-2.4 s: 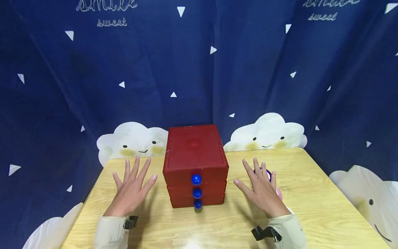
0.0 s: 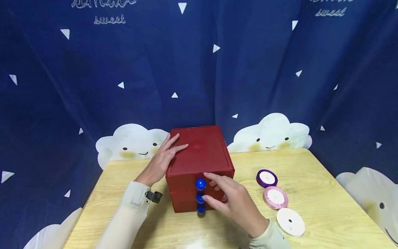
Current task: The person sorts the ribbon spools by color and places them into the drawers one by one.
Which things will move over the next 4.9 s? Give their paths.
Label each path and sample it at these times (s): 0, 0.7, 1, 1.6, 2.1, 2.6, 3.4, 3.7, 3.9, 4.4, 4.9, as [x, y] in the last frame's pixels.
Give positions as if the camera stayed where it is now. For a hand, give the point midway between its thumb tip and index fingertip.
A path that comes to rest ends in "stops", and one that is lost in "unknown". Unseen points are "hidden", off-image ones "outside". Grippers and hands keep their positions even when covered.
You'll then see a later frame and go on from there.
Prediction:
red top drawer with blue knob: [200, 182] [199, 183] [199, 183] [199, 183] [199, 187] [200, 188] [200, 192] [201, 193] [201, 194] [201, 198] [201, 201]
right hand: [206, 187] [198, 186] [197, 187] [198, 188] [199, 192] [199, 198] [199, 209] [200, 213] [200, 216] [201, 222] [201, 229]

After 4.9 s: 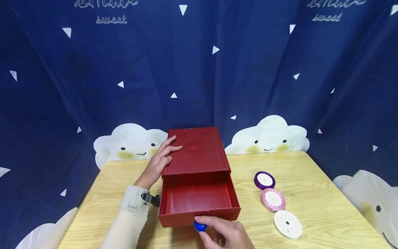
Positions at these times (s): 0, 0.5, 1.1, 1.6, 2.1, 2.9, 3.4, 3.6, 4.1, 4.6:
right hand: [199, 228] [200, 237] [200, 244] [216, 247] [240, 239] [276, 219] [283, 221] [283, 223] stops

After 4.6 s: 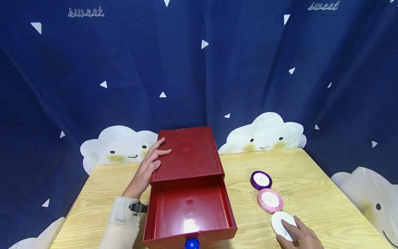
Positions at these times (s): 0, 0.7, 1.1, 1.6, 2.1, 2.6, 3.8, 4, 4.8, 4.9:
white ribbon spool: [285, 225] [284, 222] [276, 215] [260, 202] [253, 193] [246, 188] [203, 197] [198, 200] [185, 207] [183, 208]
right hand: [280, 228] [279, 224] [272, 217] [259, 206] [253, 198] [248, 195] [207, 205] [203, 206] [192, 213] [191, 214]

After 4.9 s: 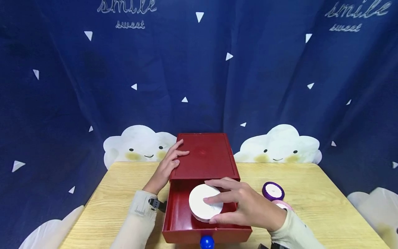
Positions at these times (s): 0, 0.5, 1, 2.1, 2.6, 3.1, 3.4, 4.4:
right hand: [210, 210] [205, 215] [202, 214] [203, 209] [204, 210] [210, 209] [218, 217] outside

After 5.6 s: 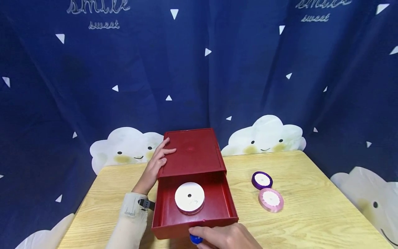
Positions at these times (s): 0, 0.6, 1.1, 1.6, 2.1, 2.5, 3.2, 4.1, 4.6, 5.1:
red top drawer with blue knob: [195, 206] [194, 204] [194, 198] [194, 196] [194, 193] [194, 191] [193, 188] [193, 184] stops
right hand: [193, 243] [192, 236] [194, 223] [195, 217] [195, 209] [195, 204] [195, 195] [195, 189] stops

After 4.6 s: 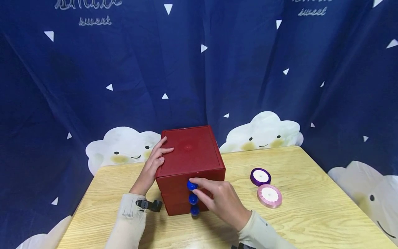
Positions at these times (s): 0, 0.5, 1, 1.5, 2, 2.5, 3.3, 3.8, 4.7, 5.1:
right hand: [194, 187] [193, 186] [197, 187] [200, 195] [196, 201] [194, 202] [194, 203] [194, 208] [195, 214] [195, 217]

